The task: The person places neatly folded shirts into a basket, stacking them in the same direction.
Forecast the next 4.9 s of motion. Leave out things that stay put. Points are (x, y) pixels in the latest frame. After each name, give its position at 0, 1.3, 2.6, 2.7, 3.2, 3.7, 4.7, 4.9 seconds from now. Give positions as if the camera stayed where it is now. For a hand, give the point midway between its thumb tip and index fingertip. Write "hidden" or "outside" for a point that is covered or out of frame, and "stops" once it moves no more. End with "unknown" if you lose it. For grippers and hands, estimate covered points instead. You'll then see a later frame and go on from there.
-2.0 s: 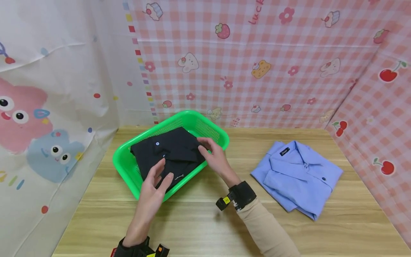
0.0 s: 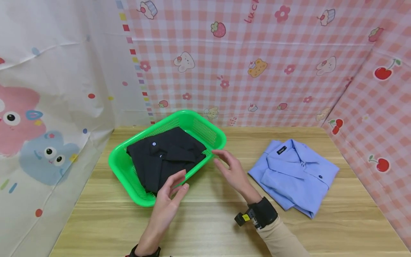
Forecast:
left hand: (187, 174) (199, 180) (211, 186) (212, 186) (216, 189) (220, 192) (227, 197) (227, 197)
right hand: (212, 154) (222, 156) (237, 154) (238, 154) (243, 153) (247, 152) (264, 152) (266, 153)

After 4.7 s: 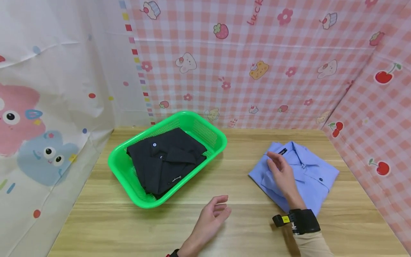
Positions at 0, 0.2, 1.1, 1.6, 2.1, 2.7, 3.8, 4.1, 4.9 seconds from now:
left hand: (228, 199) (228, 199) (236, 202) (239, 203) (240, 205) (242, 204) stops
right hand: (264, 154) (267, 154) (281, 155) (291, 153) (296, 153) (296, 158) (291, 163) (289, 164) (285, 167)

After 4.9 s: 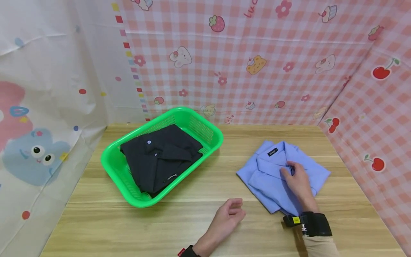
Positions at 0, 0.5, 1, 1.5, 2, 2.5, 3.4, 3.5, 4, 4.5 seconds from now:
folded light blue shirt: (284, 177) (282, 178) (281, 179) (280, 180) (279, 180) (277, 182) stops
left hand: (241, 202) (238, 198) (237, 197) (240, 197) (241, 196) (243, 195) (249, 193) stops
right hand: (281, 164) (279, 165) (277, 165) (276, 165) stops

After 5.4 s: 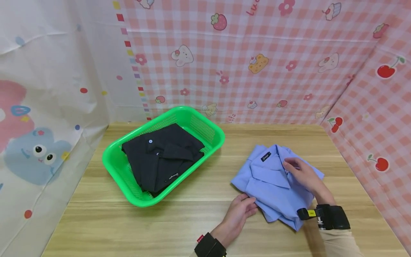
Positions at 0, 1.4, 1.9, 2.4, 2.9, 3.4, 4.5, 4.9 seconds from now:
folded light blue shirt: (279, 183) (278, 184) (277, 184) (272, 189) (271, 191) (270, 191) (270, 188) (269, 185)
left hand: (250, 193) (251, 193) (253, 193) (254, 191) (253, 191) (251, 192) (249, 186) (247, 183)
right hand: (279, 160) (287, 155) (286, 157) (284, 161) (284, 163) (283, 163) (284, 159) (284, 157)

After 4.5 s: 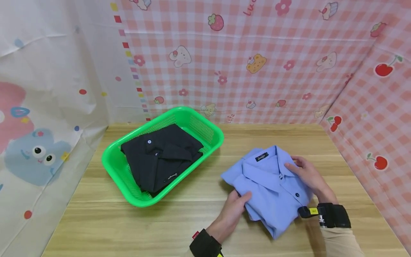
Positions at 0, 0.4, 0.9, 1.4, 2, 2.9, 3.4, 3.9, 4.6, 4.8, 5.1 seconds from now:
folded light blue shirt: (269, 187) (268, 185) (265, 182) (261, 179) (256, 176) (249, 173) (244, 169) (237, 164) (227, 161) (224, 161) (221, 158)
left hand: (248, 185) (246, 182) (240, 178) (235, 173) (227, 169) (220, 165) (212, 161) (205, 158) (193, 156) (191, 156) (186, 155)
right hand: (283, 158) (283, 156) (282, 155) (280, 153) (278, 151) (274, 149) (270, 146) (264, 143) (256, 142) (254, 141) (253, 140)

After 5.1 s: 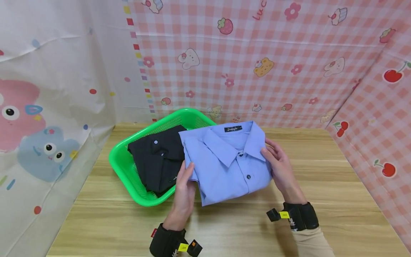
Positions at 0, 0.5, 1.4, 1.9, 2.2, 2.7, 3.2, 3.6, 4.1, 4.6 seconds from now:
folded light blue shirt: (227, 160) (219, 157) (207, 154) (201, 155) (196, 154) (190, 156) (185, 156) (181, 156) (175, 154) (170, 153)
left hand: (192, 155) (183, 153) (169, 152) (162, 152) (157, 152) (152, 154) (145, 154) (143, 154) (136, 154) (142, 156)
right hand: (259, 143) (255, 142) (246, 140) (240, 139) (236, 137) (231, 136) (226, 136) (221, 136) (212, 133) (204, 131)

